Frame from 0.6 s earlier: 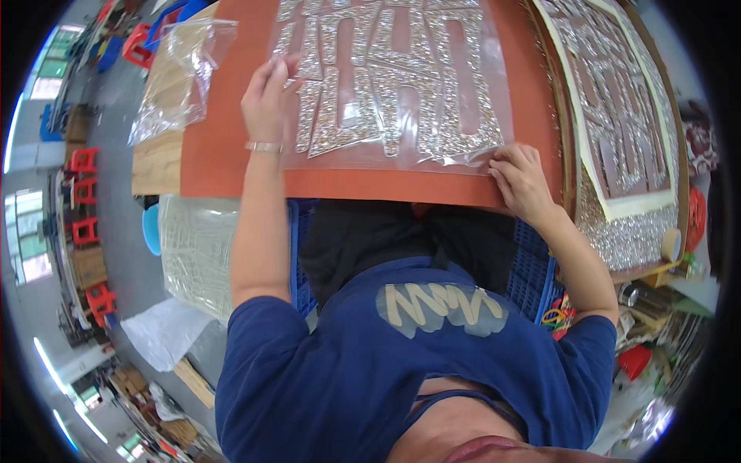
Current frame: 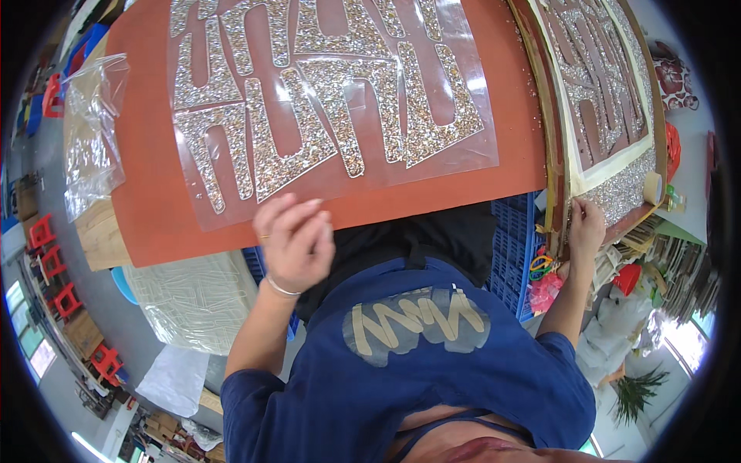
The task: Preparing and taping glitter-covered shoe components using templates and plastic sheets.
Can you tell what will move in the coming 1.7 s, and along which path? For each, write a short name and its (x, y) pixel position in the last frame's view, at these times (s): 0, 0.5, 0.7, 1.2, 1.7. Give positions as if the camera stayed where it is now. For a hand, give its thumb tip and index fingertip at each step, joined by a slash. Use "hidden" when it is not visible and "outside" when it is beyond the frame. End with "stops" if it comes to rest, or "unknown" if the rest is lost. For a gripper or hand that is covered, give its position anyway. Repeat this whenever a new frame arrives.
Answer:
left hand: (324, 225)/(323, 212) (406, 194)/(405, 169) (408, 191)/(401, 162) (416, 193)/(408, 160) (445, 210)/(424, 152)
right hand: (577, 203)/(578, 202) (575, 206)/(577, 205) (466, 178)/(473, 170) (434, 165)/(433, 151) (558, 181)/(562, 173)

